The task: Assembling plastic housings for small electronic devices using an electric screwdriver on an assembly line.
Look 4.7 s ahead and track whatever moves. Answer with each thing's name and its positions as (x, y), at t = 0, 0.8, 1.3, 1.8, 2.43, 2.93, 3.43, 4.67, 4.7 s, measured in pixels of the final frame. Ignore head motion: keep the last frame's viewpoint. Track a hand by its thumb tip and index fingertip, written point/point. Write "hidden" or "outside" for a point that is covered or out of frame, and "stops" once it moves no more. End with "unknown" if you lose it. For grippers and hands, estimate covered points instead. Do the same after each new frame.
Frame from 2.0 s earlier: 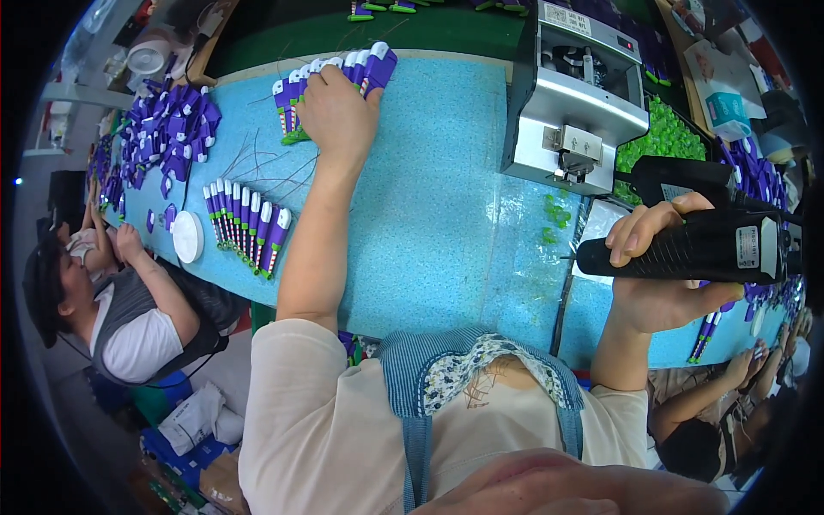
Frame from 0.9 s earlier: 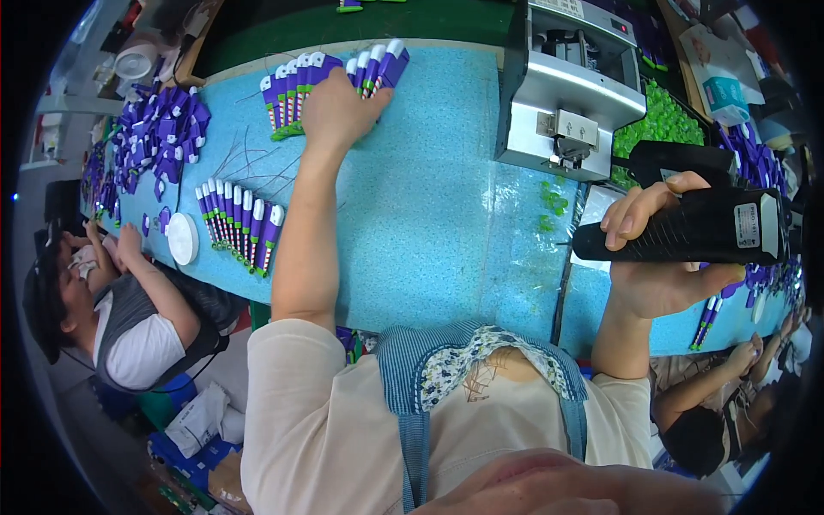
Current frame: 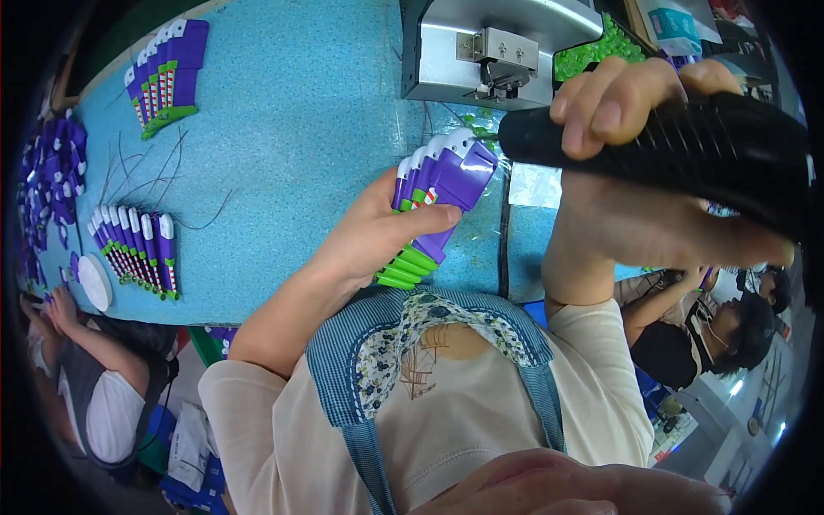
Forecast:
black electric screwdriver: (663, 148) (659, 110) (633, 145) (645, 106) (612, 144) (630, 67) (587, 142) (646, 76) (651, 82)
bunch of purple plastic housings: (438, 200) (446, 194) (449, 201) (461, 194) (459, 204) (465, 197) (459, 204) (419, 178) (422, 177)
left hand: (461, 214)/(450, 180) (473, 204)/(460, 166) (484, 213)/(474, 174) (486, 207)/(473, 170) (494, 220)/(482, 179) (495, 213)/(482, 172) (496, 220)/(487, 179) (462, 198)/(449, 179) (463, 199)/(450, 180)
right hand: (758, 297)/(710, 63) (789, 262)/(712, 8) (739, 303)/(658, 57) (775, 277)/(689, 12) (732, 282)/(617, 53) (777, 263)/(694, 17) (724, 275)/(569, 43) (777, 238)/(696, 6) (773, 239)/(687, 0)

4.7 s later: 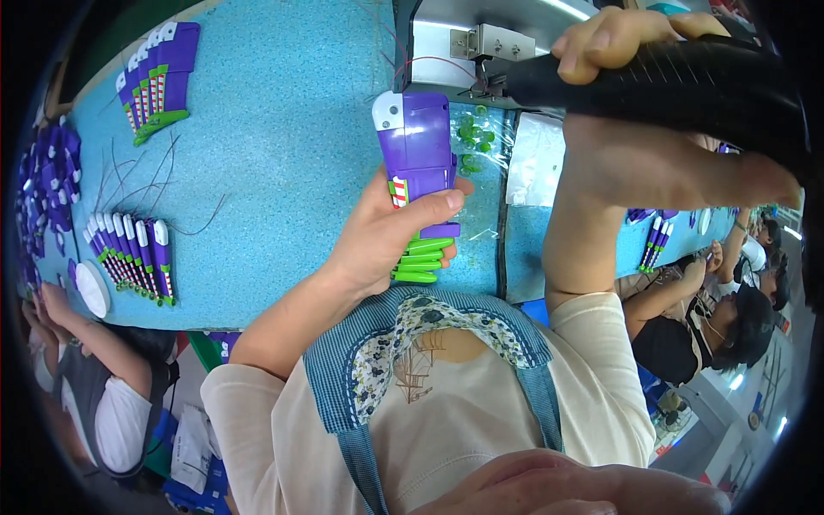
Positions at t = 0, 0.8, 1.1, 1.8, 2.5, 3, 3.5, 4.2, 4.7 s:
black electric screwdriver: (657, 81) (638, 126) (644, 70) (628, 117) (630, 117) (650, 93) (635, 127) (647, 140) (679, 168)
bunch of purple plastic housings: (418, 178) (437, 188) (432, 180) (432, 186) (428, 177) (430, 169) (427, 167) (397, 152) outside
left hand: (460, 200)/(447, 179) (473, 208)/(460, 189) (471, 204)/(455, 176) (472, 206)/(457, 182) (469, 196)/(464, 176) (478, 193)/(470, 173) (471, 186)/(463, 168) (450, 185)/(451, 161) outside
right hand: (777, 246)/outside (771, 305)/(695, 10) (795, 192)/outside (747, 272)/(644, 30) (750, 273)/(639, 21) (793, 165)/(714, 20) (763, 279)/(647, 20) (786, 280)/(732, 45) (762, 258)/(693, 80)

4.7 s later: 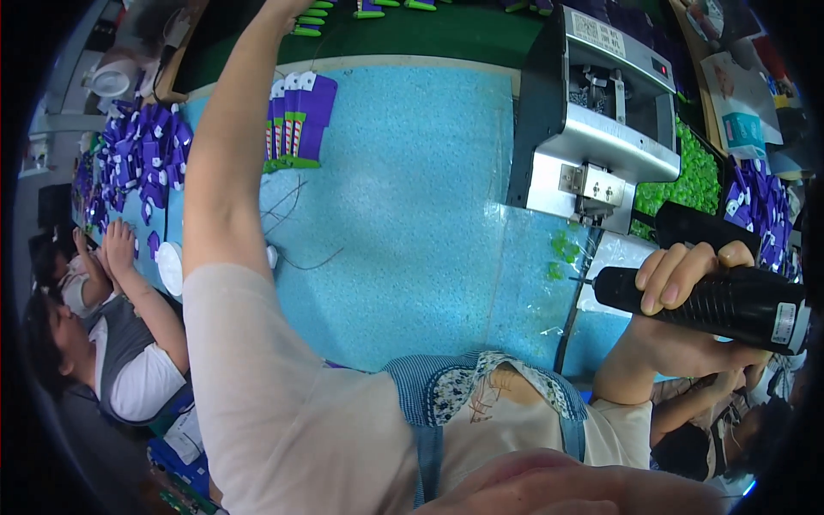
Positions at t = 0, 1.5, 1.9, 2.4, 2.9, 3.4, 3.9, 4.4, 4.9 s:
black electric screwdriver: (706, 304) (703, 322) (702, 324) (728, 282) (694, 299) (678, 298) (696, 265) (664, 285) (683, 269)
bunch of purple plastic housings: (297, 121) (305, 95) (311, 92) (447, 252) (517, 302) (521, 300) (532, 298) stops
left hand: outside (324, 98)/(281, 100) (324, 91)/(270, 99) (457, 262)/(426, 227) (536, 313)/(531, 281) (546, 309)/(538, 277) (553, 310)/(546, 274) (557, 313)/(549, 282) (561, 315)/(554, 279)
right hand: (759, 377)/(732, 229) (753, 385)/(719, 255) (751, 387)/(716, 261) (768, 378)/(759, 230) (739, 421)/(729, 253) (738, 397)/(701, 238) (761, 385)/(728, 219) (727, 405)/(665, 249) (761, 380)/(719, 221)

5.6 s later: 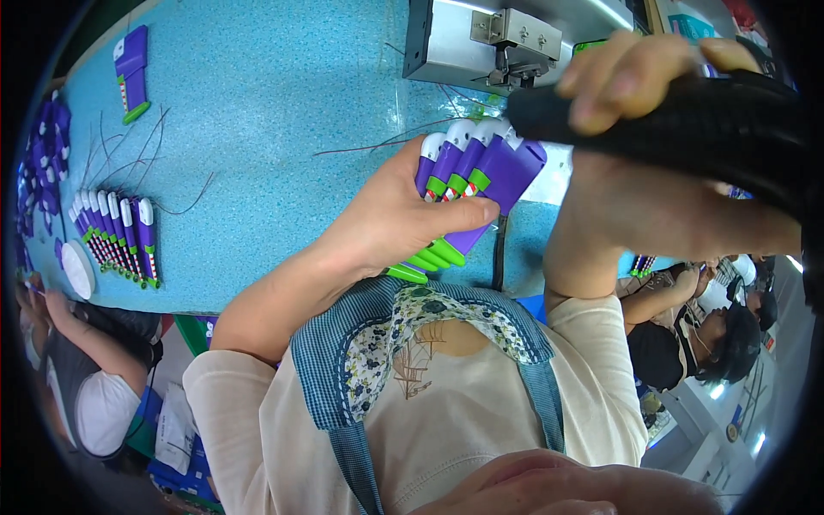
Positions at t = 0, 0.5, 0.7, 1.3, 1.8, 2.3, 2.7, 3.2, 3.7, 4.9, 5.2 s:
black electric screwdriver: (669, 126) (631, 153) (619, 141) (703, 208) (676, 67) (677, 144) (678, 106) (664, 124) (655, 107) (686, 89) (664, 118)
bunch of purple plastic housings: (469, 191) (459, 194) (459, 194) (447, 169) (420, 161) (438, 174) (435, 170) (432, 169) (430, 166) (426, 159) (418, 156)
left hand: (499, 212)/(482, 168) (502, 214)/(489, 168) (500, 215)/(487, 169) (479, 187)/(460, 141) (465, 187)/(447, 172) (481, 207)/(457, 176) (475, 196)/(458, 180) (478, 201)/(454, 169) (473, 196)/(453, 169) (475, 190)/(459, 161) (469, 185)/(457, 160)
right hand: (774, 295)/(735, 38) (745, 309)/(663, 36) (732, 292)/(622, 32) (759, 366)/(784, 149) unknown

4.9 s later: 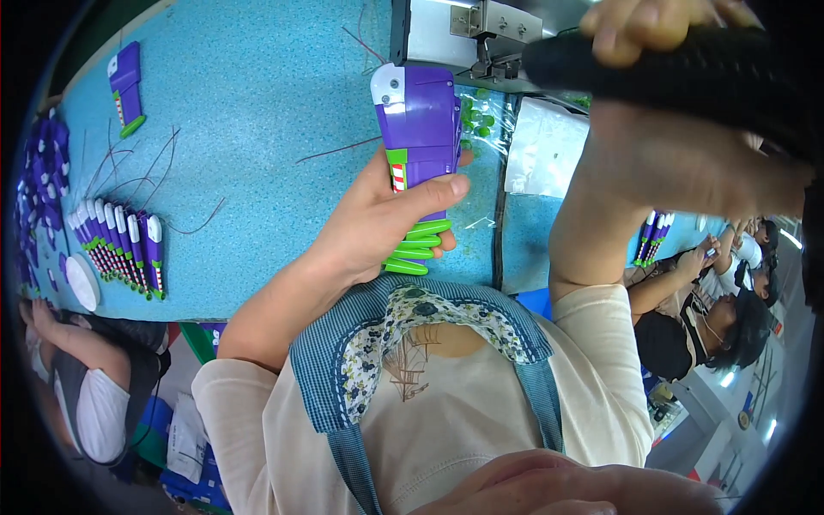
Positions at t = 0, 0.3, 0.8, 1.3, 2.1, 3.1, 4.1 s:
black electric screwdriver: (669, 71) (649, 103) (630, 130) (686, 147) (691, 162) (696, 138) (685, 82)
bunch of purple plastic housings: (418, 160) (411, 158) (413, 163) (278, 63) (115, 16) hidden hidden
single purple plastic housing: (125, 88) (125, 88) (125, 88) (125, 88) (125, 88) (437, 232) (427, 203)
left hand: (468, 188)/(453, 159) (462, 183)/(451, 159) (462, 187)/(441, 163) (326, 65)/(316, 66) unknown

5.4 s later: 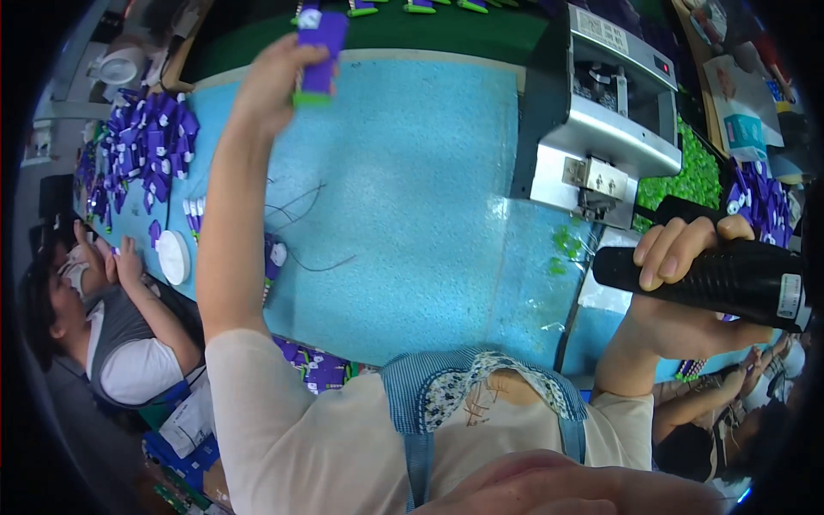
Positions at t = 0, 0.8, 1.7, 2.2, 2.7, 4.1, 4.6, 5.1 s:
black electric screwdriver: (706, 277) (692, 300) (666, 354) (695, 306) (713, 237) (701, 241) (672, 307) (659, 300)
pair of purple plastic housings: (273, 261) (273, 261) (327, 264) (337, 277) (501, 281) (522, 284) stops
left hand: (332, 53)/(338, 49) (273, 92)/(280, 68) (337, 233)/(290, 209) (363, 266)/(332, 245) (544, 269)/(534, 240) (552, 275)/(542, 252) (552, 284)/(542, 245) (552, 280)/(541, 242)
right hand: (767, 360)/(738, 195) (754, 364)/(712, 228) (721, 403)/(684, 301) (747, 371)/(706, 249) (775, 344)/(737, 180) (763, 367)/(721, 194) (724, 419)/(702, 249) (717, 431)/(679, 238)

